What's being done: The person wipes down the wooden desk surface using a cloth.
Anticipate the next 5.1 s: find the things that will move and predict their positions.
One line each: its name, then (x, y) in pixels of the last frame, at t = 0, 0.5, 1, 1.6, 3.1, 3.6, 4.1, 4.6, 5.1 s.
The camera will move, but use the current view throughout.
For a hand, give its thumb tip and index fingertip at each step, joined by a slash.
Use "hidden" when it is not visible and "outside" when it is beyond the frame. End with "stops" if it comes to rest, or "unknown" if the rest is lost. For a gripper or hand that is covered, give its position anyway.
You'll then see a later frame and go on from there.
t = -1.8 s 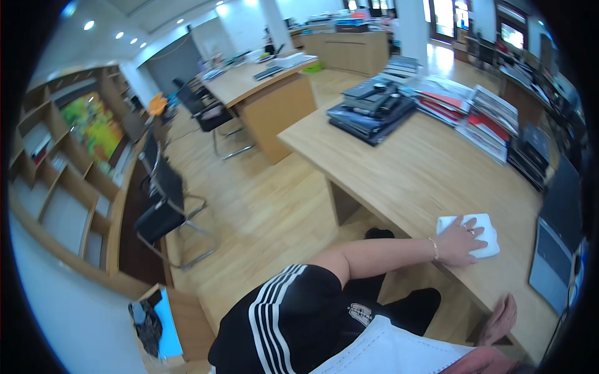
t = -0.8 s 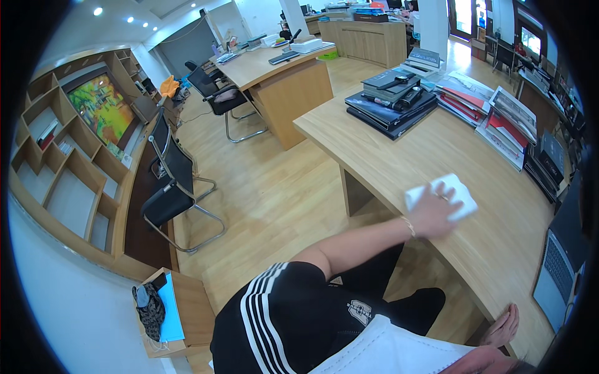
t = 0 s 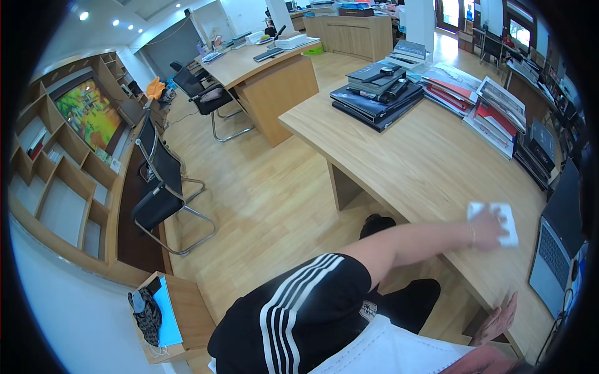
white folded cloth: (493, 225) (402, 146) (432, 170) (473, 232) (457, 174) (438, 141) (508, 237) (465, 203) (408, 151)
left hand: (497, 246)/(506, 235) (417, 159)/(419, 145) (446, 189)/(448, 171) (476, 256)/(488, 243) (468, 192)/(473, 178) (455, 152)/(453, 140) (512, 259)/(520, 247) (469, 224)/(481, 211) (422, 164)/(425, 149)

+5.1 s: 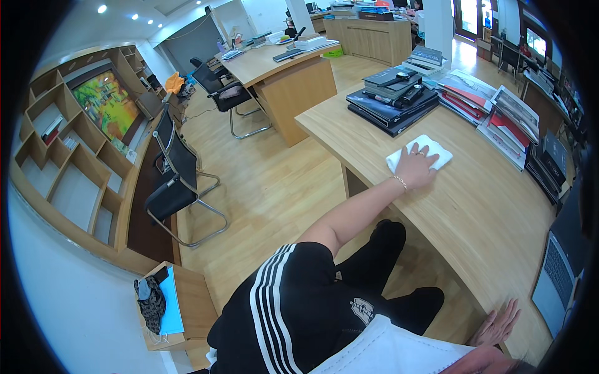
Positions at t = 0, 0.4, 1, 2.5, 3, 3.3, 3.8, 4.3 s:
white folded cloth: (419, 157) (475, 240) (456, 214) (482, 250) (444, 197) (475, 211) (523, 250) (431, 166)
left hand: (433, 170)/(436, 156) (479, 261)/(491, 244) (464, 236)/(472, 216) (446, 181)/(446, 174) (416, 167)/(413, 156) (414, 169)/(411, 157) (412, 174)/(406, 162) (402, 170)/(403, 159)

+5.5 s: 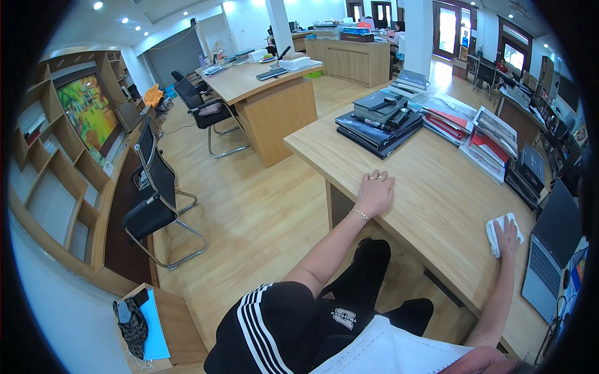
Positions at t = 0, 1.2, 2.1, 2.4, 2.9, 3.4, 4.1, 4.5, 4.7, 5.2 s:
white folded cloth: hidden (429, 220) (496, 278) (449, 230) (414, 229) (480, 283) (459, 223) (420, 226) (440, 246) (502, 263)

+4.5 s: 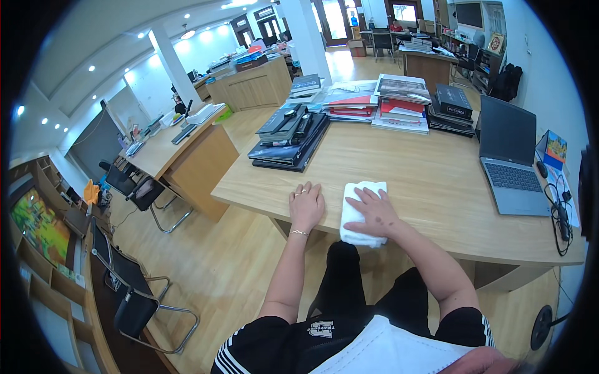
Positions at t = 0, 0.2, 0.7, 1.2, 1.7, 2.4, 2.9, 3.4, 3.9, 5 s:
white folded cloth: (364, 213) (392, 220) (465, 198) (424, 167) (344, 182) (466, 187) (408, 190) (397, 215) (486, 235) (485, 247)
right hand: (347, 226)/(352, 197) (375, 234)/(378, 204) (451, 199)/(459, 181) (407, 167)/(418, 153) (325, 190)/(335, 168) (451, 183)/(464, 171) (381, 192)/(396, 173) (378, 222)/(388, 196) (469, 233)/(483, 214) (471, 242)/(488, 227)

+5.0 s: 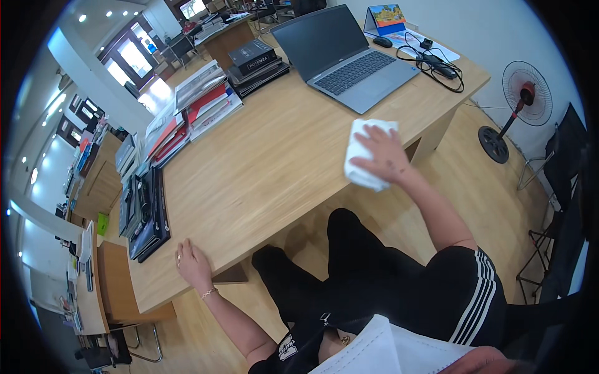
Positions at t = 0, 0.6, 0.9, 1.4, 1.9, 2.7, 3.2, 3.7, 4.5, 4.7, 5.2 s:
white folded cloth: (372, 153) (420, 99) (423, 97) (378, 139) (250, 216) (292, 148) (263, 144) (234, 217) (254, 128) (220, 156) (196, 210)
left hand: (193, 247)/(186, 241) (190, 250)/(184, 243) (192, 252)/(186, 245) (195, 246)/(188, 239) (197, 245)/(189, 237) (197, 245)/(190, 238) (197, 245)/(189, 238) (197, 245)/(190, 239) (199, 245)/(190, 238) (198, 247)/(189, 240) (196, 246)/(173, 237)
right hand: (353, 162)/(359, 135) (404, 94)/(417, 82) (407, 92)/(421, 82) (362, 140)/(369, 115) (239, 234)/(230, 202) (279, 160)/(276, 136) (248, 157)/(252, 132) (228, 236)/(215, 210) (237, 139)/(243, 118) (205, 169)/(209, 148) (187, 227)/(182, 203)

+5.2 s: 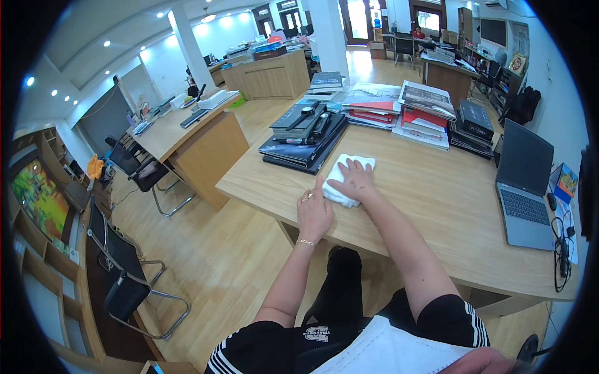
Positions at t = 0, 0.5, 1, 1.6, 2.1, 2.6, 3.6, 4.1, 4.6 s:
white folded cloth: (348, 180) (448, 186) (444, 188) (380, 202) (340, 204) (276, 188) (268, 191) (312, 210) (397, 222)
left hand: (325, 202)/(316, 178) (327, 202)/(322, 180) (336, 197)/(325, 183) (392, 207)/(379, 187) (359, 220)/(357, 200) (295, 192)/(291, 183) (287, 192)/(284, 185) (332, 215)/(329, 205) (410, 240)/(415, 225)
right hand: (330, 182)/(342, 163) (437, 183)/(446, 169) (429, 185)/(443, 172) (392, 177)/(391, 168) (405, 176)/(400, 170) (413, 172)/(409, 170) (416, 175)/(407, 174) (411, 172)/(407, 168) (419, 169)/(416, 167)

